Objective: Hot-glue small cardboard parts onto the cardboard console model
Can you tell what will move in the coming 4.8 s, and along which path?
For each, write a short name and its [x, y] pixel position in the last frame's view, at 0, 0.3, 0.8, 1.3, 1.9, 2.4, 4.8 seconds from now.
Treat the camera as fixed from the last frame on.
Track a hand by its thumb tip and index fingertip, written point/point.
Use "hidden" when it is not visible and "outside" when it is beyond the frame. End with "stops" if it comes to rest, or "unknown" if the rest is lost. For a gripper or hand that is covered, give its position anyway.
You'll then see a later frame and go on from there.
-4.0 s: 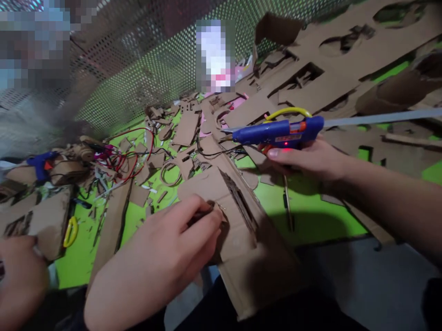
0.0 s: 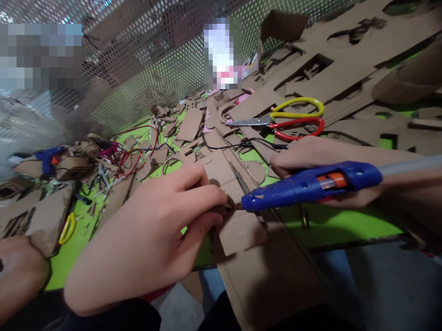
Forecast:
blue hot glue gun: hidden hidden hidden [304, 186] [310, 178] [308, 186] hidden
small rolled cardboard piece: [227, 206] [227, 204] [226, 204] [226, 205] [226, 203] [225, 205] [214, 201]
left hand: [211, 208]/[228, 208] [209, 208]/[227, 210] [210, 207]/[226, 211] [210, 211]/[227, 213] [212, 208]/[225, 214] [211, 209]/[227, 213] [192, 221]/[220, 209]

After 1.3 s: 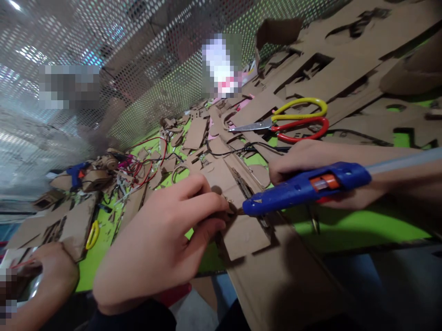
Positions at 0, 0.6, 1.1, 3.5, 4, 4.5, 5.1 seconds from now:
blue hot glue gun: [307, 189] [313, 181] [312, 189] hidden hidden [251, 145] [260, 163]
cardboard console model: [238, 208] [238, 208] [238, 208] [238, 208] [238, 208] [238, 208] [223, 203]
small rolled cardboard piece: [229, 211] [229, 209] [228, 211] [218, 207] [219, 208] [219, 209] [208, 203]
left hand: [214, 217]/[230, 218] [216, 214]/[229, 219] [215, 215]/[231, 218] [199, 227]/[224, 214] unknown
right hand: [294, 204]/[297, 197] [299, 203]/[297, 186] [299, 208]/[292, 193] unknown

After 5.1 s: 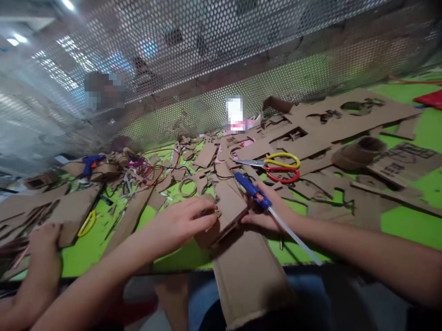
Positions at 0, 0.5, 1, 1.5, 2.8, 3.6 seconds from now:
blue hot glue gun: [253, 191] [262, 191] [268, 188] [274, 212] [265, 217] [267, 218]
cardboard console model: [224, 213] [227, 215] [231, 218] stops
small rolled cardboard piece: [215, 211] [216, 217] [215, 221] [216, 221] stops
left hand: [198, 217]/[215, 220] [202, 220]/[215, 222] [205, 229]/[212, 228] [210, 230]/[213, 228] stops
right hand: [242, 223]/[248, 199] [249, 219]/[248, 189] [261, 203]/[258, 198] [264, 228]/[264, 222] [256, 232]/[263, 227] [256, 234]/[269, 227]

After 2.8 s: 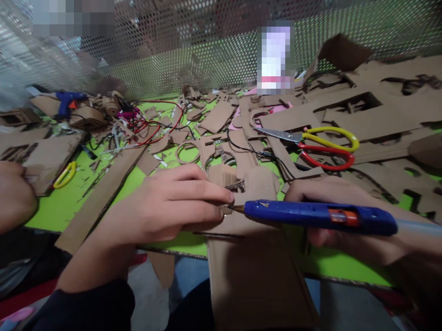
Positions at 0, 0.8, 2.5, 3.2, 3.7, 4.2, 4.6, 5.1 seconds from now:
blue hot glue gun: [319, 216] [316, 217] hidden hidden hidden [357, 174] [340, 180] [336, 191]
left hand: [215, 216]/[219, 220] [215, 217]/[221, 217] [216, 218]/[229, 215] [216, 219]/[228, 214] [214, 218]/[227, 215] [207, 214]/[225, 215] [208, 216]/[226, 217] [207, 213]/[225, 219]
right hand: [307, 243]/[302, 229] [297, 242]/[310, 229] unknown

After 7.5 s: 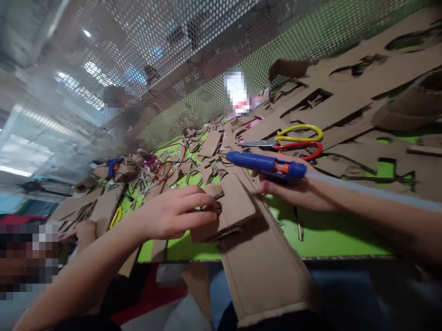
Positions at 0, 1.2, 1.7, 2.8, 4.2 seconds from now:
blue hot glue gun: [267, 165] hidden [265, 144] hidden hidden
left hand: [199, 229]/[218, 218] [206, 217]/[217, 217] [207, 216]/[216, 218] [208, 219]/[214, 220] [197, 215]/[217, 219]

